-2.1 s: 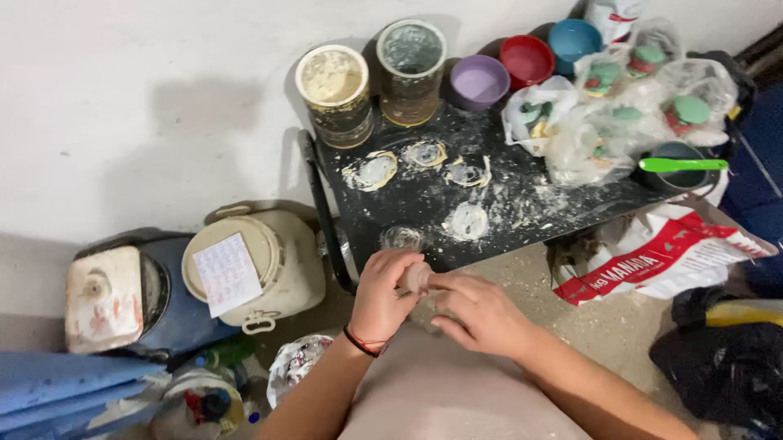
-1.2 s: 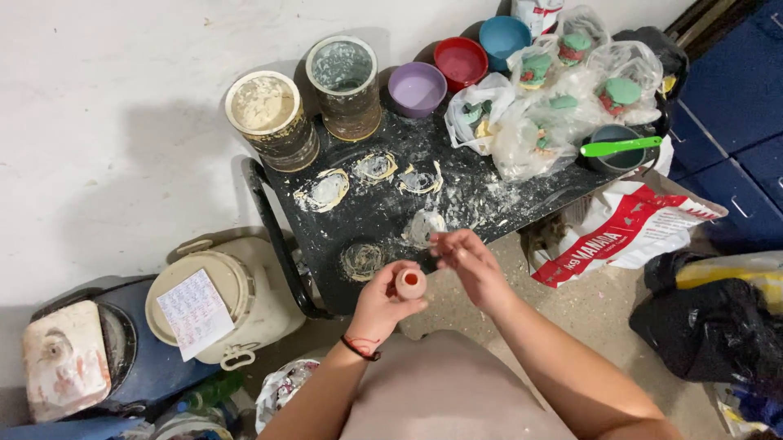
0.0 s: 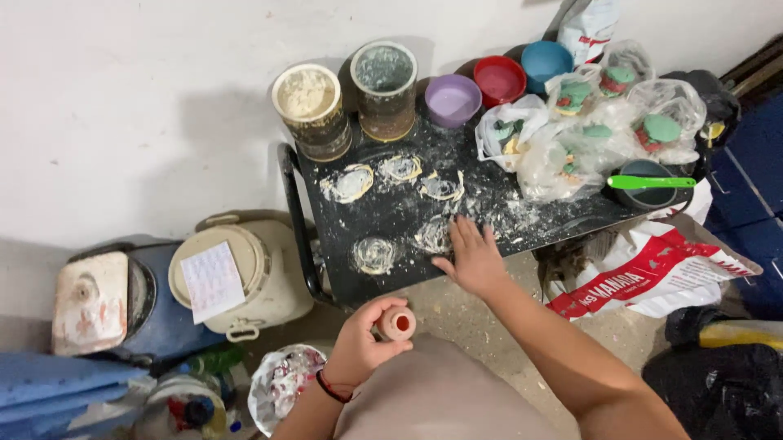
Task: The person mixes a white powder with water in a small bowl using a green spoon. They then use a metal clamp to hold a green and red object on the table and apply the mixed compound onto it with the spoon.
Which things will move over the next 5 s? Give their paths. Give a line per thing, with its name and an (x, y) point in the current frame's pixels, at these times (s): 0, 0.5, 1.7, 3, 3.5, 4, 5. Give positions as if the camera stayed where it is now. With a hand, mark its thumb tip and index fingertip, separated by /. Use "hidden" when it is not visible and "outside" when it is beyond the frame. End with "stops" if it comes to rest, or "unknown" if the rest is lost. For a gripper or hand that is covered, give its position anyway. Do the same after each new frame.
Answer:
small pink bottle: (396, 324) (357, 388) hidden hidden hidden hidden hidden
left hand: (412, 346)/(406, 306) (381, 406)/(353, 369) unknown
right hand: (433, 259)/(451, 222) (399, 302)/(397, 313) outside (548, 371)/(491, 301) (735, 396)/(678, 328) outside outside

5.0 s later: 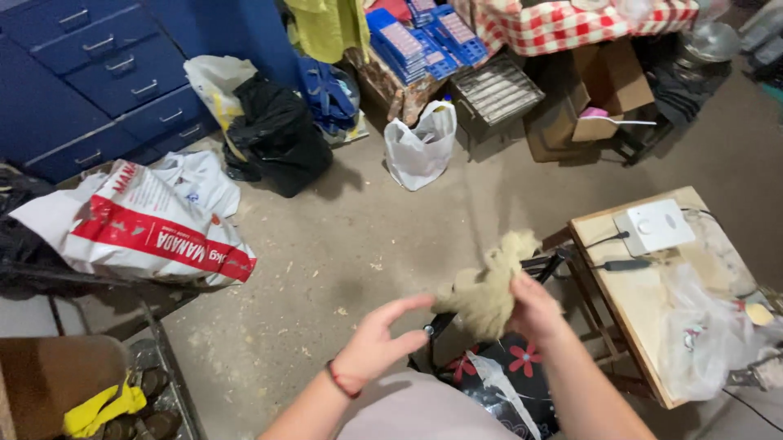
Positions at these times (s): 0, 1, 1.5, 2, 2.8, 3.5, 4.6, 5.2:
pale yellow-green towel: (487, 291) (294, 304) (364, 297) (454, 283) hidden hidden hidden hidden
left hand: (426, 336)/(429, 302) (248, 292)/(279, 253) (318, 284)/(356, 269) (483, 258)/(459, 228) outside outside outside outside
right hand: (509, 281)/(483, 271) (334, 317)/(314, 288) (370, 283)/(355, 275) (500, 335)/(507, 312) (267, 325)/(249, 295) outside outside outside

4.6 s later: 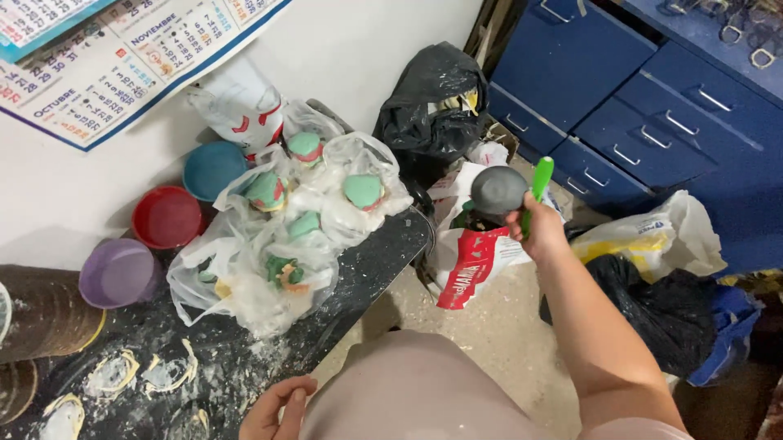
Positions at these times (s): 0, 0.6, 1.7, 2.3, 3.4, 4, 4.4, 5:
green-handled spatula: (535, 196) (541, 193) (325, 326) (288, 338) (208, 411) (212, 393) (254, 351) (149, 438)
dark gray mixing bowl: (499, 193) (502, 181) (227, 379) stops
brown canister of cream powder: (12, 389) (12, 389) (12, 389) outside (179, 424) (173, 419) (158, 417) (179, 423)
left hand: (304, 386)/(314, 379) outside/(283, 431) outside outside outside outside outside outside
right hand: (527, 192)/(520, 204) (524, 196)/(513, 206) (336, 347)/(332, 321) (311, 346)/(312, 338) (199, 407)/(204, 402) (219, 373)/(220, 369) (259, 341)/(262, 336) (163, 438)/(141, 437)

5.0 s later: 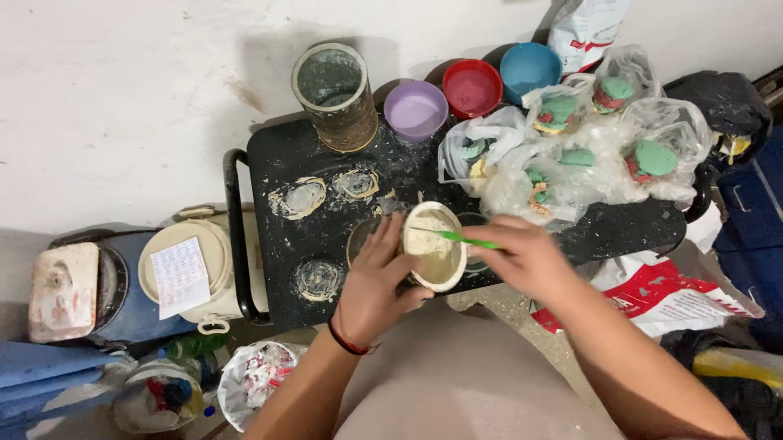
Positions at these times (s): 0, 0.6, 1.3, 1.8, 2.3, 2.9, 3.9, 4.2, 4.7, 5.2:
green-handled spatula: (458, 237) (456, 254) (520, 235) (468, 243) (449, 264) (480, 247) (497, 248) (493, 233) (448, 263) (476, 250)
left hand: (436, 293)/(419, 265) (443, 296)/(428, 274) (421, 274)/(404, 256) (432, 293)/(413, 269) (445, 299)/(432, 278) (444, 293)/(426, 269) (423, 279)/(405, 260) (434, 293)/(414, 267) (442, 297)/(429, 275) (446, 291)/(430, 267)
right hand: (475, 243)/(462, 231) (469, 245)/(464, 244) (538, 233)/(535, 226) (489, 255)/(477, 241) (452, 257)/(447, 254) (508, 237)/(502, 234) (506, 254)/(498, 247) (517, 236)/(506, 226) (461, 256)/(453, 254) (506, 240)/(500, 235)

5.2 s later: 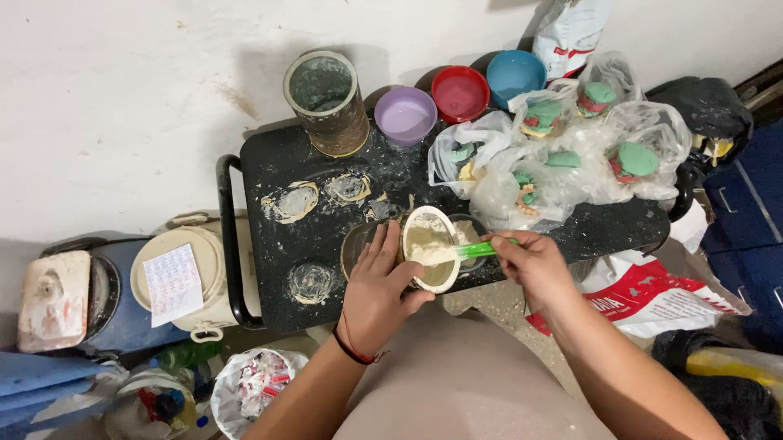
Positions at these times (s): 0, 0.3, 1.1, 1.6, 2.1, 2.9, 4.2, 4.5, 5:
green-handled spatula: (465, 252) (505, 235) (490, 247) (494, 256) (487, 262) stops
brown canister of cream powder: (407, 251) (395, 236) (310, 220) (239, 137) stops
red bowl: (460, 94) (460, 94) (460, 94) (460, 94) (460, 94) (458, 92) (522, 232) stops
left hand: (436, 292)/(420, 268) (408, 275)/(390, 255) (308, 258)/(284, 245) (241, 154)/(227, 153) (266, 163)/(219, 141) (408, 301)/(405, 284) (430, 255)/(424, 229) (431, 268)/(423, 235) (428, 277)/(420, 243)
right hand: (494, 241)/(489, 237) (528, 235)/(522, 226) (502, 250)/(499, 243) (490, 241)/(484, 254) (514, 219)/(505, 231) (458, 123)/(466, 120) (531, 273)/(545, 263) stops

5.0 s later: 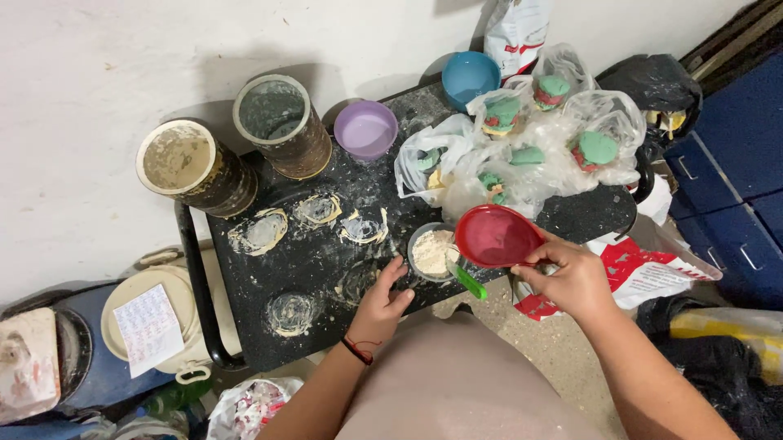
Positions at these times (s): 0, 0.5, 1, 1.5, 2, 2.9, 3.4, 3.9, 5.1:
green-handled spatula: (466, 279) (466, 279) (466, 279) (466, 279) (466, 279) (469, 258) (456, 260) (450, 252) (464, 253)
red bowl: (498, 237) (497, 236) (488, 188) (414, 93) (413, 102) stops
left hand: (410, 292)/(398, 257) (410, 293)/(398, 260) (405, 296)/(400, 270) (374, 317)/(375, 301) (382, 314)/(383, 298) (445, 290)/(419, 222) (446, 285)/(416, 222) (446, 283)/(420, 227) (445, 281)/(420, 228)
right hand: (512, 273)/(526, 261) (512, 271)/(526, 263) (507, 224)/(518, 214) (419, 122)/(428, 123) (447, 134)/(438, 128) (461, 255)/(455, 244) (444, 269)/(438, 262) (441, 257)/(433, 252) (453, 259)/(447, 254)

